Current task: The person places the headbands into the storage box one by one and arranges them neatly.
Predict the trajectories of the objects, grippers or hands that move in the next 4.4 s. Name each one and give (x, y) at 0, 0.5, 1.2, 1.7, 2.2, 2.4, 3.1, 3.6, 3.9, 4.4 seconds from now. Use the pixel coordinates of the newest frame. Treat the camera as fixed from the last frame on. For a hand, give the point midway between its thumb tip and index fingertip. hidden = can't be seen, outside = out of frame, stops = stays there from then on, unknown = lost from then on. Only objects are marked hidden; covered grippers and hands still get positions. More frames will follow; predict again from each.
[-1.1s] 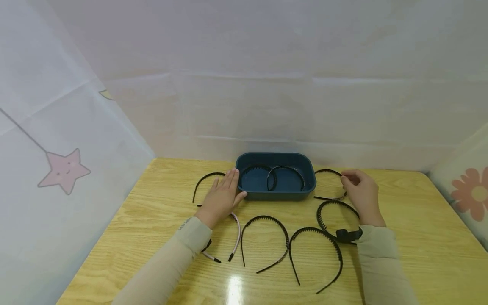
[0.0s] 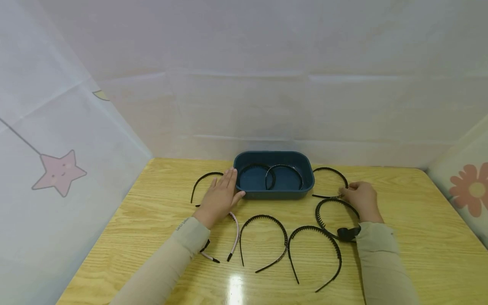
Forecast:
black toothed headband with metal hinges: (331, 182) (331, 182) (336, 176) (352, 176) (368, 184) (367, 185) (368, 187) (359, 185) (352, 186) (350, 196)
right hand: (340, 188) (340, 189) (341, 187) (343, 189) (339, 183) (336, 182) (338, 176) (335, 177) (329, 180) (327, 205)

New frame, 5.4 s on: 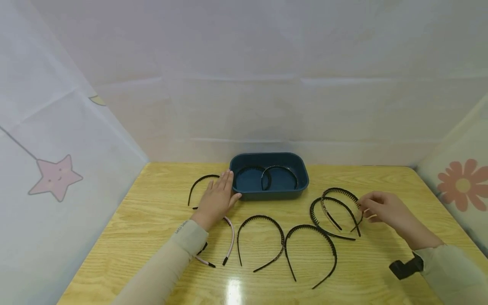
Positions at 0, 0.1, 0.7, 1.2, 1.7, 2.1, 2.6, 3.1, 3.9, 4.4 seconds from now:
black toothed headband with metal hinges: (342, 208) (343, 208) (343, 208) (343, 207) (343, 205) (343, 199) (333, 189) (312, 176) (286, 168) (282, 170)
right hand: (352, 201) (353, 198) (350, 197) (351, 199) (352, 195) (352, 188) (342, 178) (326, 169) (300, 162) (294, 164)

